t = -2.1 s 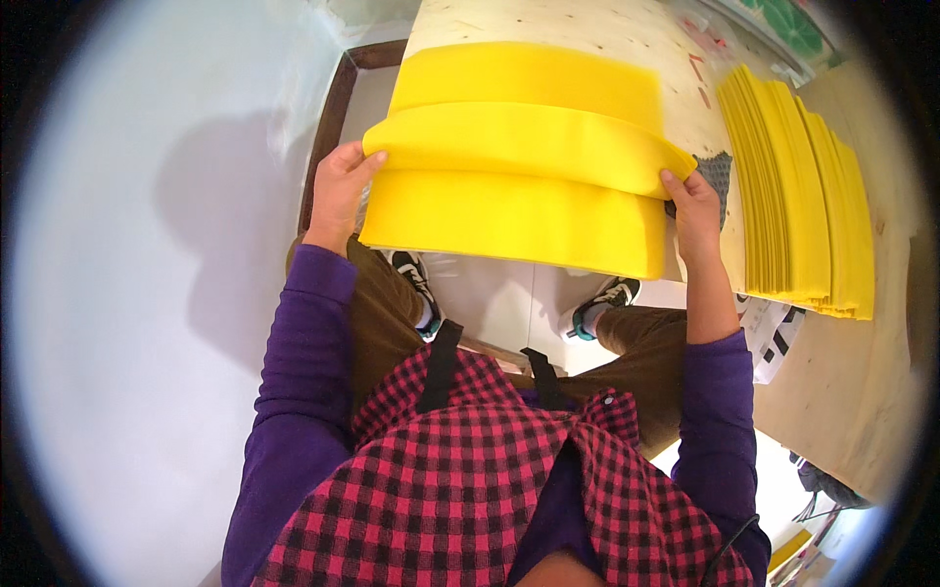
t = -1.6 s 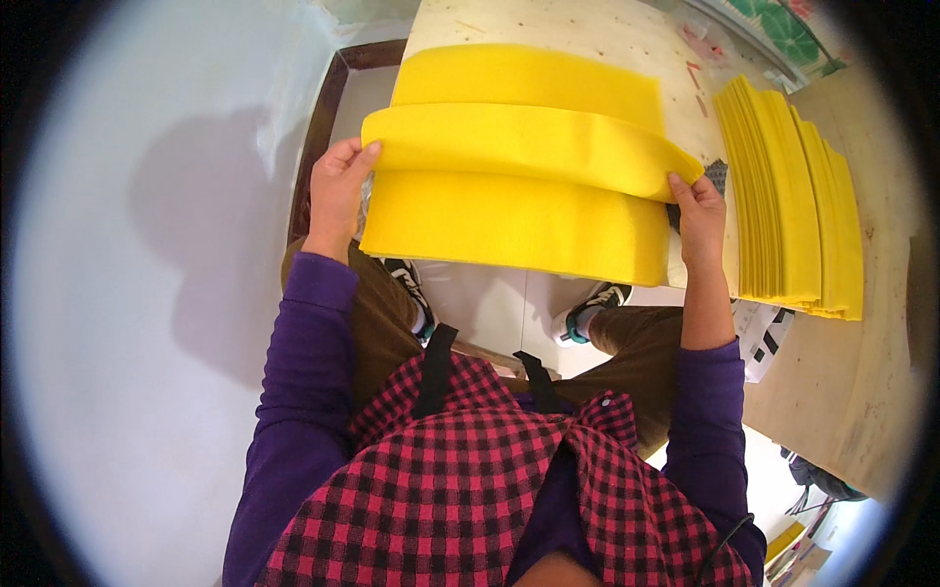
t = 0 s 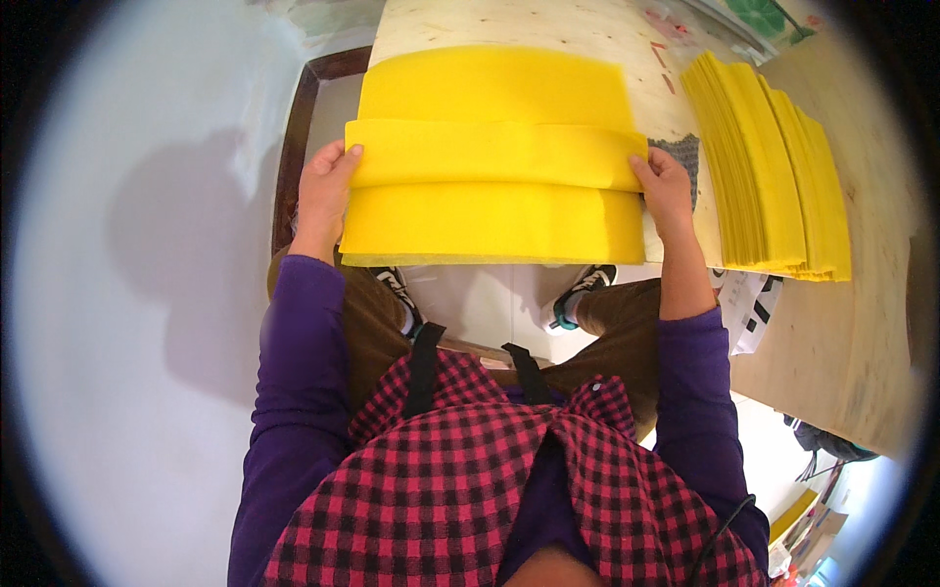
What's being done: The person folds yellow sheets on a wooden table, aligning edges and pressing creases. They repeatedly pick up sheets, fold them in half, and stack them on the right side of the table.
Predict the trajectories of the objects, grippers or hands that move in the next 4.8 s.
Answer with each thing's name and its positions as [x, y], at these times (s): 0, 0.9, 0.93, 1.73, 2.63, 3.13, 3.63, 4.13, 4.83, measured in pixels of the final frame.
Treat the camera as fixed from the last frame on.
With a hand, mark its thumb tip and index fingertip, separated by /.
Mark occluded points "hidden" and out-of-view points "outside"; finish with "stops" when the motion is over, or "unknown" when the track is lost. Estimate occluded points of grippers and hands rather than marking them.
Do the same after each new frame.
left hand: [357, 145]/[366, 142] [372, 156]/[363, 128] [369, 153]/[362, 129] [370, 157]/[359, 128] [361, 162]/[351, 131] [361, 167]/[350, 134] [360, 171]/[362, 145] [359, 155]/[355, 134] [362, 156]/[345, 126]
right hand: [635, 155]/[631, 154] [556, 205]/[562, 164] [555, 214]/[561, 175] [555, 244]/[562, 209] [635, 176]/[655, 151] [614, 175]/[625, 125] [635, 215]/[629, 190] [630, 152]/[625, 146] [628, 158]/[632, 144]

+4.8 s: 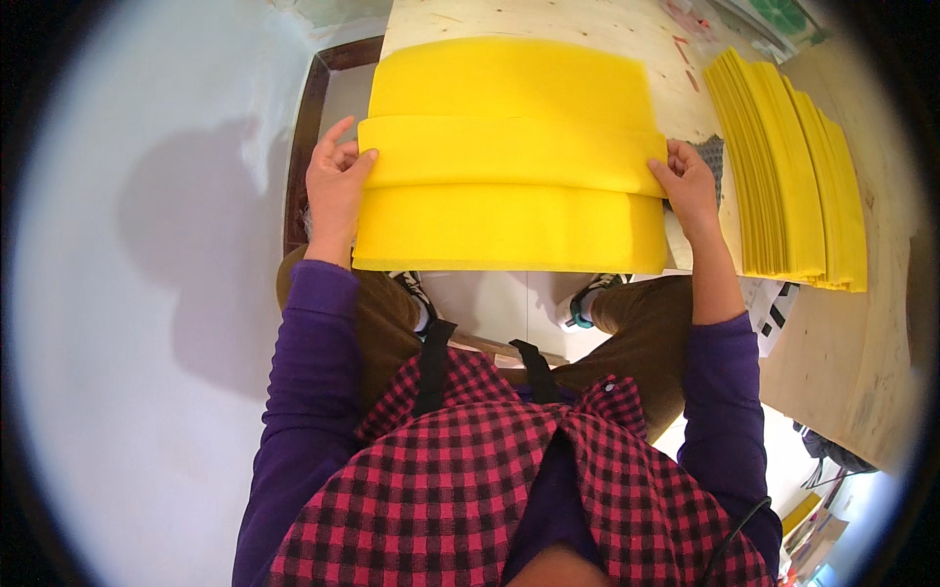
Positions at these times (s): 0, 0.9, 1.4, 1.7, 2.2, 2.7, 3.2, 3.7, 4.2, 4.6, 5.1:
left hand: [375, 153]/[356, 122] [376, 156]/[361, 120] [369, 150]/[355, 116] [603, 191]/[600, 142] [472, 145]/[428, 109] [470, 144]/[421, 109] [427, 148]/[389, 117] [561, 180]/[551, 129] unknown
right hand: [651, 158]/[656, 143] [484, 144]/[523, 95] [590, 157]/[632, 125] [591, 160]/[629, 124] [589, 155]/[631, 123] [477, 154]/[513, 108] [588, 163]/[629, 131] unknown

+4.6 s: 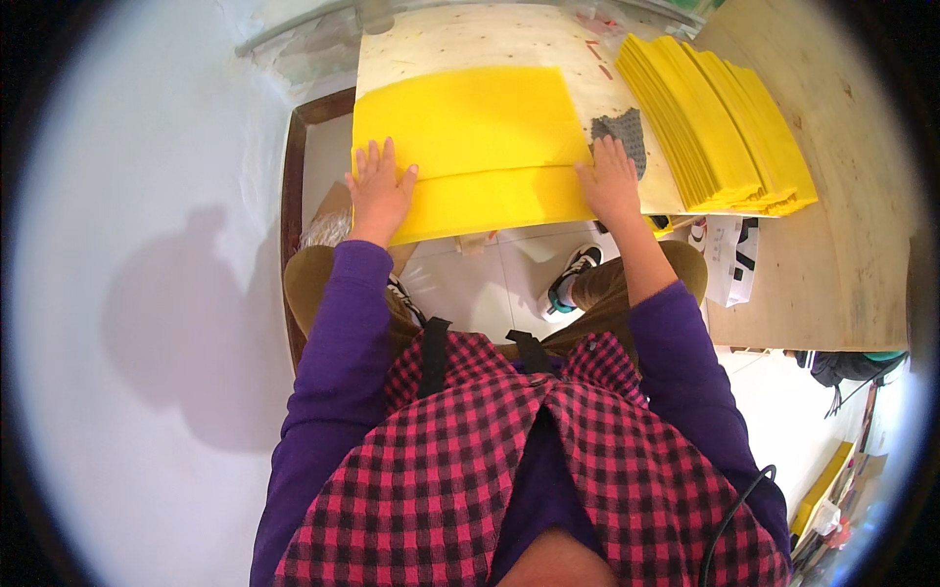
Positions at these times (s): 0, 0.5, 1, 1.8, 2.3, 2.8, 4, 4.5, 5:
left hand: [409, 170]/[386, 142] [348, 184]/[362, 187] [338, 170]/[347, 169] [359, 113]/[364, 110] [353, 115]/[356, 110] [357, 111]/[362, 111] [360, 131]/[361, 129] [362, 138]/[358, 135] [353, 124]/[357, 129]
right hand: [576, 164]/[597, 137] [598, 151]/[585, 164] [589, 150]/[584, 157] [569, 95]/[566, 102] [567, 92]/[567, 94] [565, 89]/[562, 93] [579, 86]/[569, 91] stops

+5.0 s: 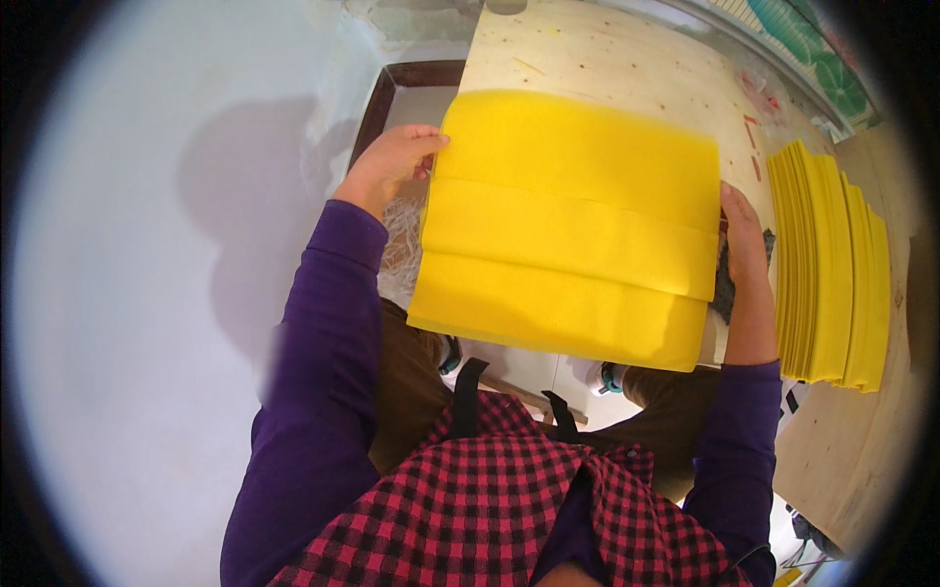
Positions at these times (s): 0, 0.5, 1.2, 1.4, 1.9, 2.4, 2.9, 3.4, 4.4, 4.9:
yellow sheet: [573, 194] [573, 195] [585, 195] [587, 194] [582, 196] [578, 193] [579, 195] [583, 191] [583, 195] [578, 213]
left hand: [447, 136]/[451, 141] [437, 141]/[446, 146] [435, 146]/[439, 148] [437, 147]/[439, 145] [438, 148]/[440, 146] [445, 142]/[449, 148] [455, 130]/[460, 131] [449, 125]/[448, 122] [444, 123]/[449, 115] [431, 156]/[440, 154]
right hand: [723, 185]/[712, 184] [724, 183]/[713, 183] [702, 213]/[712, 191] [701, 213]/[711, 192] [704, 215]/[712, 193] [708, 209]/[713, 193] [709, 186]/[707, 178] [716, 193]/[714, 187] [713, 200]/[711, 195] [719, 224]/[714, 217]

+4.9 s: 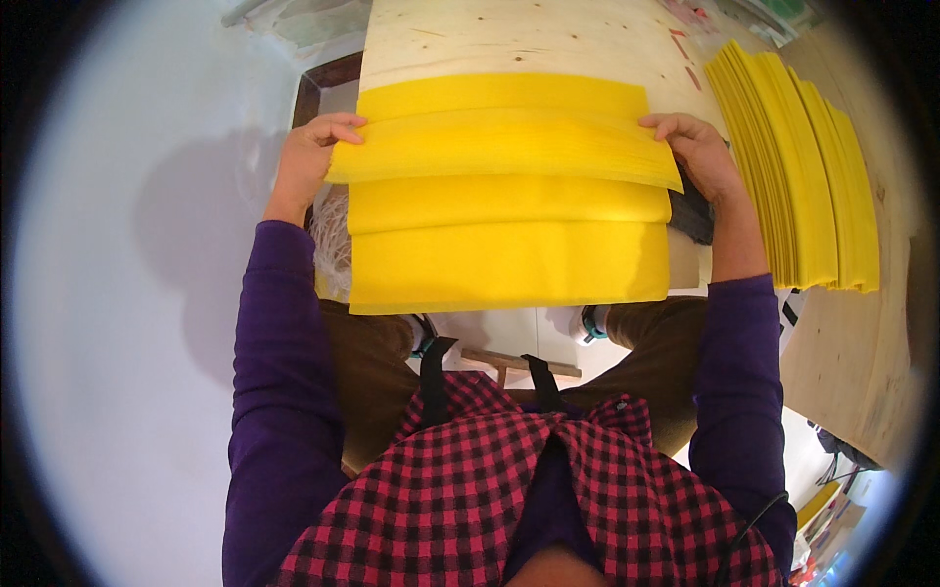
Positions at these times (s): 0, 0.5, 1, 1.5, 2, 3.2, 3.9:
left hand: [348, 146]/[355, 141] [347, 154]/[357, 149] [346, 157]/[359, 150] [347, 153]/[365, 150] [353, 150]/[370, 148] [561, 110]/[530, 79] [458, 125]/[411, 92]
right hand: [665, 141]/[657, 134] [660, 117]/[649, 116] [648, 120]/[644, 112] [653, 128]/[649, 115] [588, 99]/[587, 73] [549, 148]/[565, 103] [514, 107]/[559, 72]

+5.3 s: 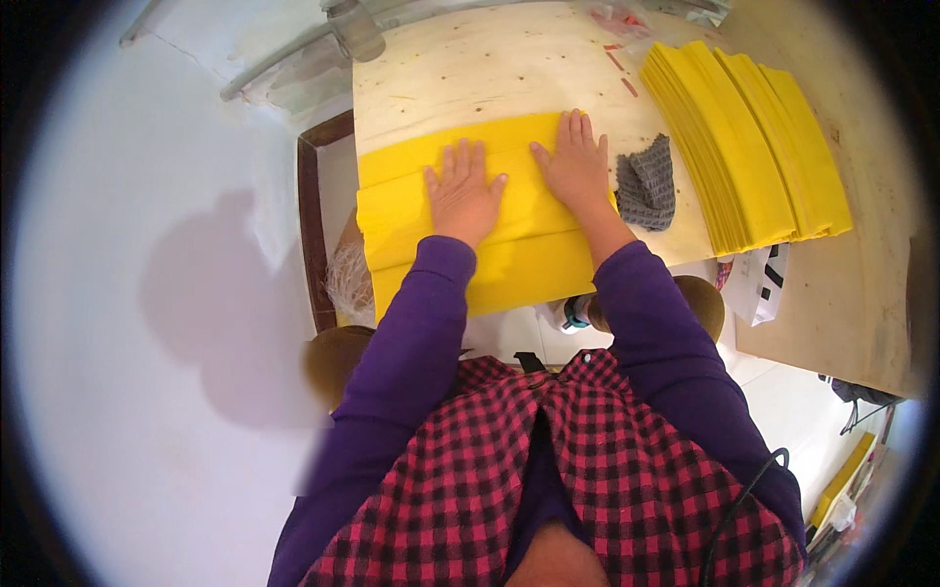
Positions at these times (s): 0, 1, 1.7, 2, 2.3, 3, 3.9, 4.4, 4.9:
yellow sheet: [477, 197] [493, 197] [498, 193] [510, 203] [542, 238] [689, 179] [730, 148] stops
right hand: [536, 144]/[570, 113] [577, 151]/[581, 125] [584, 149]/[589, 139] [608, 162]/[610, 159] [653, 224]/[652, 212] [767, 274]/[772, 260] [776, 213]/[781, 209] [774, 213]/[780, 209] [790, 216]/[799, 209]

